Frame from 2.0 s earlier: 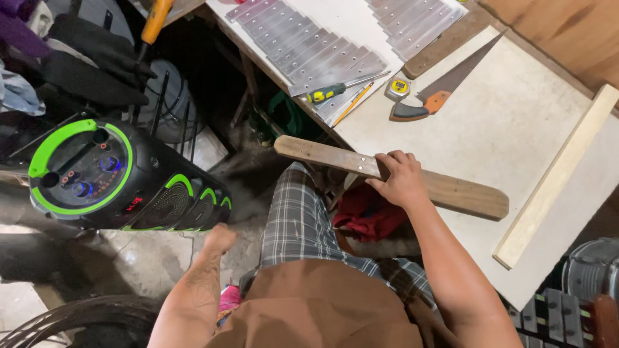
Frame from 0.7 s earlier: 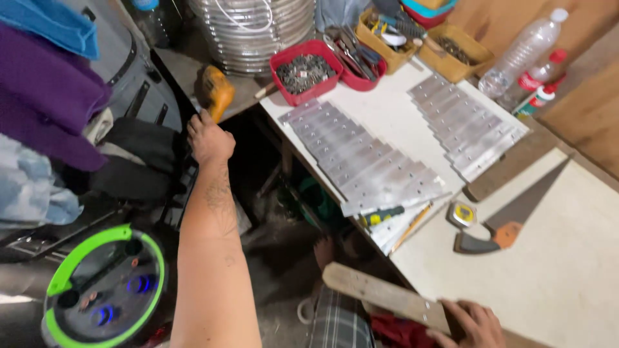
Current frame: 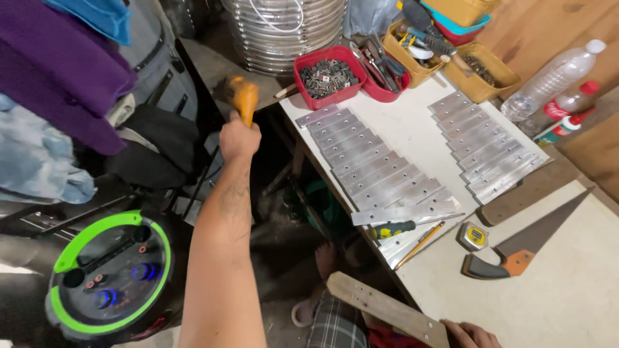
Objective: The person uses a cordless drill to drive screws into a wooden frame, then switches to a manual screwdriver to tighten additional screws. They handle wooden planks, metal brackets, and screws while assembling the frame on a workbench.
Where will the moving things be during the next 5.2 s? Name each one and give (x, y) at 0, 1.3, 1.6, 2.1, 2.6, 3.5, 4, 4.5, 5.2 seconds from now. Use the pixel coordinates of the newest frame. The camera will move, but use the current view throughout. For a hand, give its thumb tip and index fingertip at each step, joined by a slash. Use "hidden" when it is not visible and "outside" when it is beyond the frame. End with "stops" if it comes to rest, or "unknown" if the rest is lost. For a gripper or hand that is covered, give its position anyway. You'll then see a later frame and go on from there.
orange power drill: (244, 99) outside outside outside outside outside outside outside outside
rounded wooden plank with metal plate: (448, 337) outside outside outside (465, 333) (470, 347) outside stops
left hand: (253, 126)/(235, 115) outside/(347, 334) outside/(407, 327) outside/(384, 337) outside/(346, 346) outside/(347, 332) outside/(352, 316) outside/(340, 316) outside/(346, 326)
right hand: outside/(445, 321) outside/(447, 321) outside/(446, 321) outside/(446, 319) (440, 345)/(442, 310) outside/(451, 320) outside/(450, 326) outside/(435, 320) outside/(436, 320)

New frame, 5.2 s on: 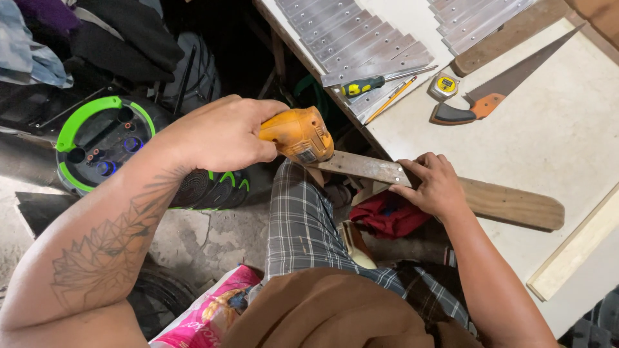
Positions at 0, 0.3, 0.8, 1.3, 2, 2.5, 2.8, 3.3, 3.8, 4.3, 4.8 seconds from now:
orange power drill: (297, 133) (295, 137) (297, 138) (299, 137) (311, 130) (314, 131) (312, 130) (316, 130) (322, 133) stops
left hand: (271, 155)/(288, 122) (268, 158)/(285, 130) (270, 159)/(284, 133) (273, 159)/(287, 131) (303, 149)/(287, 134) (305, 148)/(300, 120) (302, 146)/(299, 120) (308, 148)/(301, 124) (312, 153)/(305, 124) stops

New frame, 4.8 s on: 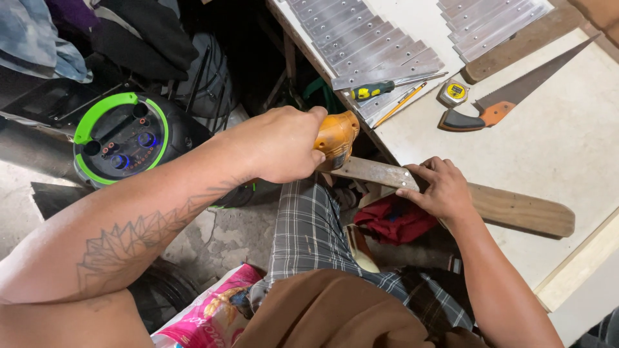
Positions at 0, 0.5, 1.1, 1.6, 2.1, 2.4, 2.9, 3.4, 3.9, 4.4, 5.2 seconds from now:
left hand: (320, 155)/(316, 125) (321, 156)/(317, 125) (320, 160)/(315, 127) (320, 161)/(313, 132) (320, 163)/(313, 135) (322, 165)/(315, 136) (321, 167)/(318, 133) (318, 165)/(316, 135) (317, 161)/(316, 134) (324, 165)/(318, 133) (321, 166)/(318, 133)

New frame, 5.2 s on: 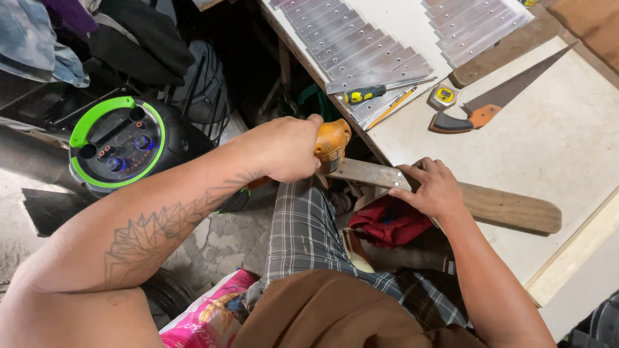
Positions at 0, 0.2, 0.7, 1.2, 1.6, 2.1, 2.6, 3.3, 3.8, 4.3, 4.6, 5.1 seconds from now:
orange power drill: (329, 142) (328, 142) (330, 137) (324, 127) (326, 126) (323, 127) (324, 130) (325, 133) (329, 140) stops
left hand: (317, 164)/(313, 133) (318, 164)/(313, 134) (319, 157)/(315, 128) (314, 152)/(309, 121) (315, 149)/(313, 119) (312, 150)/(310, 119) (313, 152)/(311, 124) (315, 153)/(312, 124) (317, 160)/(315, 128) stops

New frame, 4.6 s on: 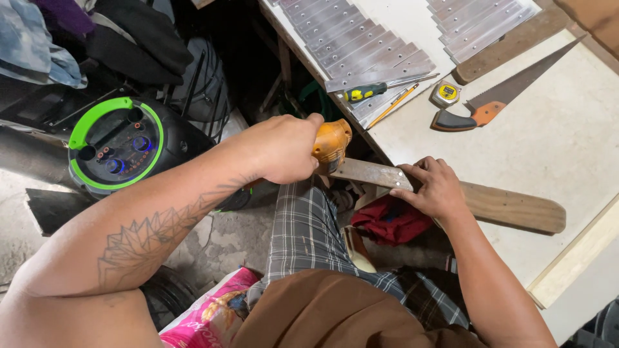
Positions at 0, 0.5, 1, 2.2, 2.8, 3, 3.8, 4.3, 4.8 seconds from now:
orange power drill: (329, 142) (328, 142) (329, 143) (313, 123) (265, 143) (254, 154) (264, 162) (264, 161) (269, 163)
left hand: (315, 164)/(313, 131) (316, 164)/(312, 130) (317, 163)/(313, 131) (297, 149)/(302, 109) (248, 173)/(234, 127) (236, 186)/(224, 139) (251, 191)/(242, 145) (250, 189)/(244, 143) (252, 192)/(249, 147)

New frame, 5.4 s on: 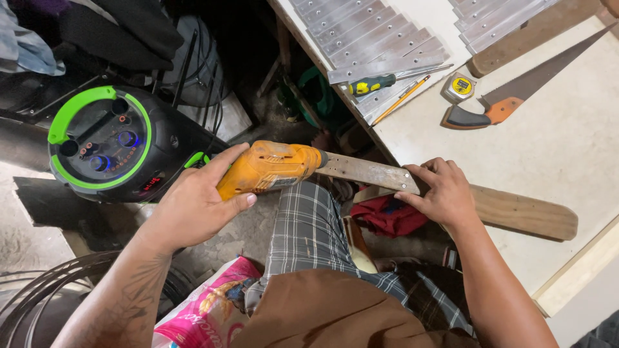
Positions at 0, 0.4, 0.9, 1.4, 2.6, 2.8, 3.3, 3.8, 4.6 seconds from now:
orange power drill: (270, 166) (272, 165) (278, 159) (331, 138) (331, 129) (331, 129) (330, 129) (332, 128) (338, 128)
left hand: (251, 199)/(248, 146) (251, 197)/(250, 143) (260, 188)/(263, 131) (314, 162)/(321, 127) (315, 149)/(306, 123) (314, 149)/(306, 124) (315, 151)/(304, 125) (312, 146)/(303, 124) (308, 138)/(313, 130)

